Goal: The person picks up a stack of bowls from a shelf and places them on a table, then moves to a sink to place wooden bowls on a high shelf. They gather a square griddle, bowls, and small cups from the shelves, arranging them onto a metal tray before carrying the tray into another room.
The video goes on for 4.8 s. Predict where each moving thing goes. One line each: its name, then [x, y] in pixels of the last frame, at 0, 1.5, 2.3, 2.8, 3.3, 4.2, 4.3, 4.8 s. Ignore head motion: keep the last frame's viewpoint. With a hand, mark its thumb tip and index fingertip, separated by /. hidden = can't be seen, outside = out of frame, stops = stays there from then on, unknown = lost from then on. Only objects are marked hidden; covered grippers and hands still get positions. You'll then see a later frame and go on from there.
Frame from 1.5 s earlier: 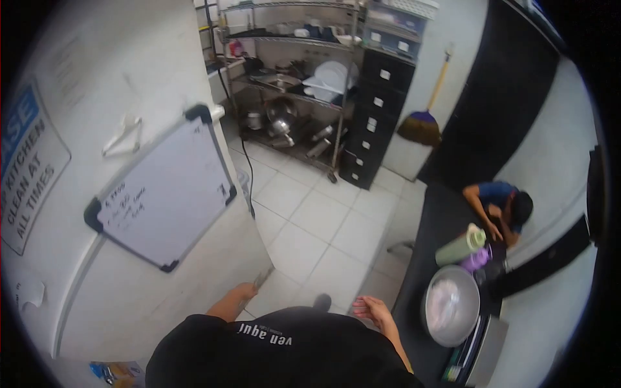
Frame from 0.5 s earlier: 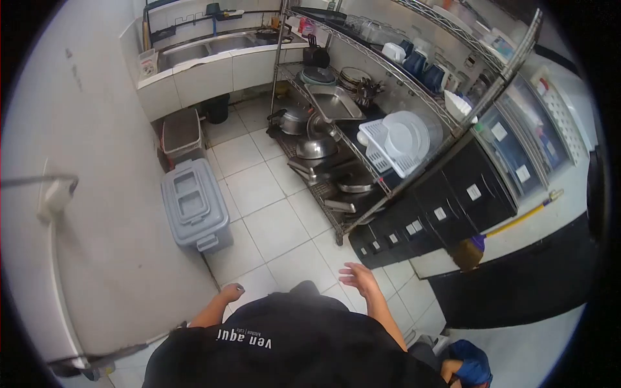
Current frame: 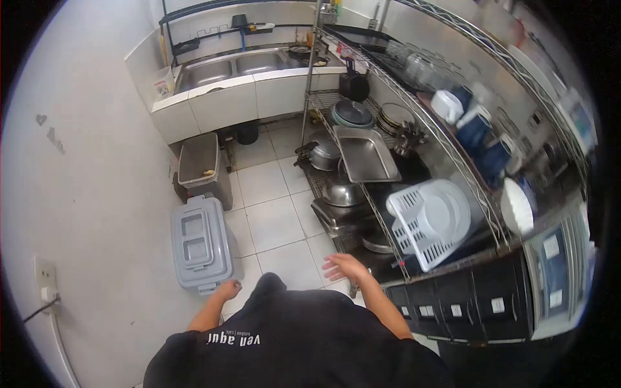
stack of gray and green bowls: [351, 114] [341, 111] [317, 112] [312, 192] [291, 312] outside outside outside
left hand: [241, 288]/[238, 287] [334, 101]/[323, 100] [311, 93]/[315, 94] [317, 168]/[335, 167] [310, 291]/[331, 294] outside outside outside
right hand: [330, 255]/[325, 258] [356, 102]/[368, 111] [334, 111]/[344, 130] [318, 204]/[315, 233] [282, 336]/[268, 351] outside outside outside

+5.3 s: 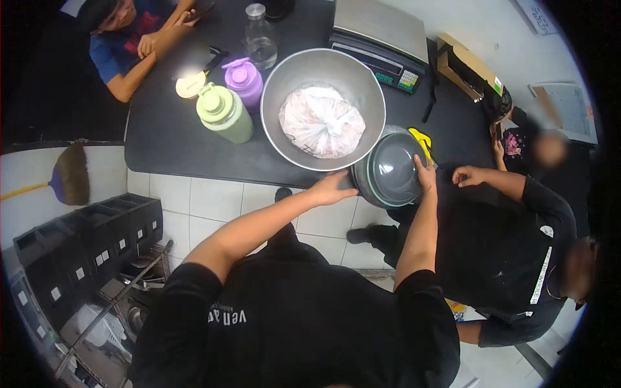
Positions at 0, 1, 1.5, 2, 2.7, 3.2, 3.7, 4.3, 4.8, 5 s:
left hand: [355, 189]/[341, 168] [180, 322]/[176, 321] [237, 360]/[241, 359] [248, 368]/[252, 367] outside outside unknown
right hand: [415, 153]/[424, 153] [286, 189]/[299, 187] [141, 309]/[140, 304] [187, 373]/[185, 369] outside/[171, 384] outside outside outside unknown

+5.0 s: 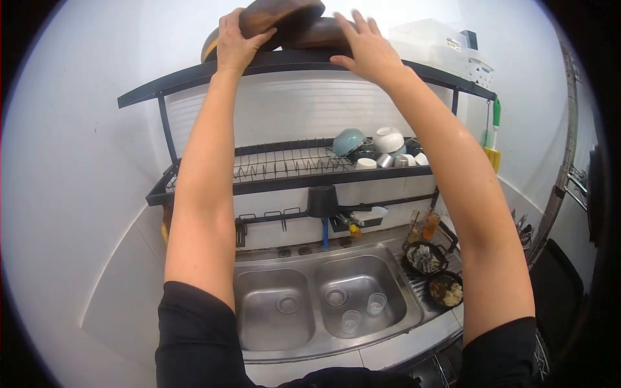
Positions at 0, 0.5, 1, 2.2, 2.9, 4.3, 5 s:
dark wooden bowl: [281, 16] [268, 31] [267, 44] [405, 353] stops
dark wooden bowl: [318, 35] [344, 32] [413, 44] [405, 348] stops
wooden bowl with light rim: [212, 46] hidden hidden hidden hidden [233, 55] [232, 49]
left hand: [275, 28]/[244, 7] [232, 12]/[218, 17] [229, 3]/[227, 20] [377, 339]/[374, 346] [263, 32]/[245, 19] [255, 43]/[258, 28] [237, 51]/[243, 31]
right hand: [336, 42]/[348, 7] [384, 31]/[373, 5] [455, 25]/[449, 14] [421, 324]/[417, 325] [420, 333]/[418, 329] [427, 336]/[419, 325] [425, 336]/[418, 326]

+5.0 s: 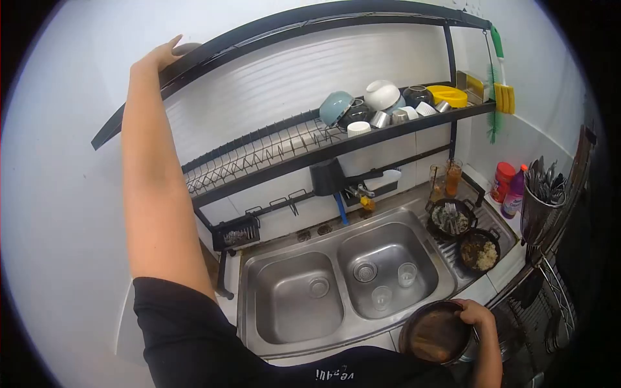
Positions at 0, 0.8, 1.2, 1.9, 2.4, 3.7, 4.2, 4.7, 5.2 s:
dark wooden bowl: [434, 335] [431, 327] [431, 327] [431, 327] [431, 327] [431, 327] [431, 327] [440, 334] [461, 350]
dark wooden bowl: [436, 333] [434, 323] [434, 323] [434, 323] [434, 323] [434, 323] [434, 323] [441, 330] [463, 347]
wooden bowl with light rim: [182, 52] [180, 54] [184, 51] [188, 41] [199, 40] [448, 220] [518, 373] [528, 353] hidden
left hand: [182, 55]/[182, 33] [185, 42]/[166, 49] [158, 41]/[151, 59] [148, 40]/[159, 50] [170, 27]/[173, 36] [386, 309]/[411, 307] [417, 354]/[434, 354] [419, 313]/[409, 291] [437, 329]/[444, 325]
right hand: [456, 314]/[449, 302] [434, 287]/[439, 245] [169, 49]/[193, 31] [169, 53]/[185, 33] [180, 51]/[189, 37] [526, 164]/[499, 143] [467, 315]/[469, 299] [487, 305]/[474, 302] [502, 329]/[485, 323]

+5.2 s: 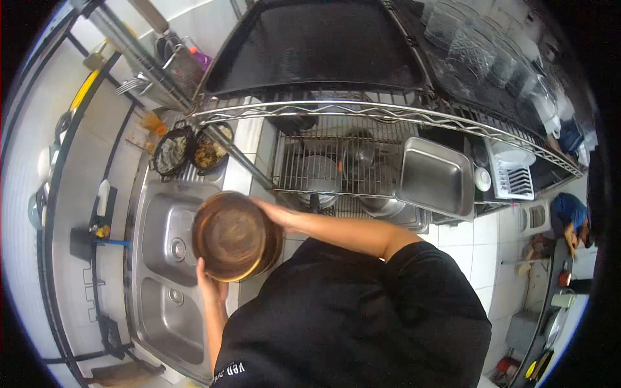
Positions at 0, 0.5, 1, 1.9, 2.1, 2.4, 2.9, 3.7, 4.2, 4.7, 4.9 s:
dark wooden bowl: [243, 243] [337, 179] [374, 161] stops
dark wooden bowl: [239, 241] [335, 174] [374, 156] stops
wooden bowl with light rim: [231, 236] [330, 166] [372, 148] stops
round black cast-iron pan: hidden hidden hidden hidden [310, 108] [321, 116] [306, 167] stops
square black grill pan: [293, 122] [293, 122] [293, 122] [293, 122] [293, 122] [293, 122] [293, 122] [276, 123] [284, 121] [280, 128] [283, 174]
left hand: [199, 257]/[212, 241] [311, 188]/[316, 181] [359, 164]/[334, 154] [258, 286]/[259, 281] [253, 288]/[255, 284] [248, 267]/[250, 263] [282, 222]/[282, 218] [261, 284]/[266, 278] [256, 305]/[262, 299] [271, 221]/[285, 218] [277, 184]/[296, 184]
right hand: [250, 193]/[242, 200] [356, 134]/[354, 142] [393, 118]/[400, 120] [291, 94]/[304, 75] [321, 79]/[334, 67] [327, 92]/[328, 86] [316, 145]/[312, 137] [252, 95]/[259, 82] [277, 79]/[285, 73] [296, 74]/[298, 78] [308, 120]/[309, 124]

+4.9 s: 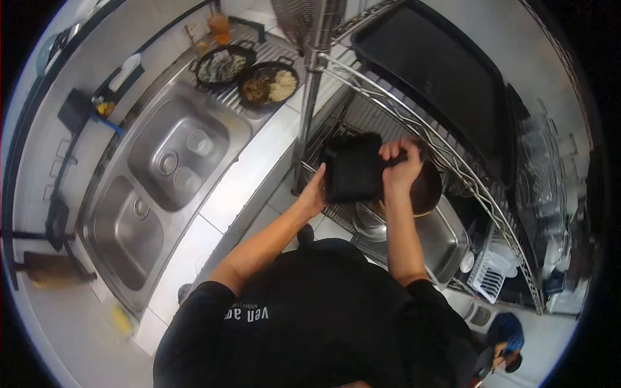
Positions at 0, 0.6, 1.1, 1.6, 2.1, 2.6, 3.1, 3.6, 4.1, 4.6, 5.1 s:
round black cast-iron pan: [338, 147] [338, 147] [338, 147] [348, 161] [336, 191] [386, 291] [436, 335] [455, 365] outside outside outside
square black grill pan: [353, 169] [319, 225] [344, 235] [363, 266] [379, 276] [377, 286] [439, 344] [454, 368] outside outside outside
left hand: [323, 165]/[334, 173] [312, 195]/[317, 201] [350, 210]/[339, 201] [327, 162]/[316, 151] [311, 184]/[310, 183] [377, 257]/[382, 265] [445, 320]/[443, 327] [464, 354]/[459, 360] outside outside outside
right hand: [404, 138]/[403, 141] [381, 264]/[353, 248] [351, 261]/[358, 268] [364, 288]/[369, 297] [367, 306]/[362, 316] [367, 318]/[359, 330] [426, 365]/[410, 368] [443, 381]/[432, 380] outside outside outside

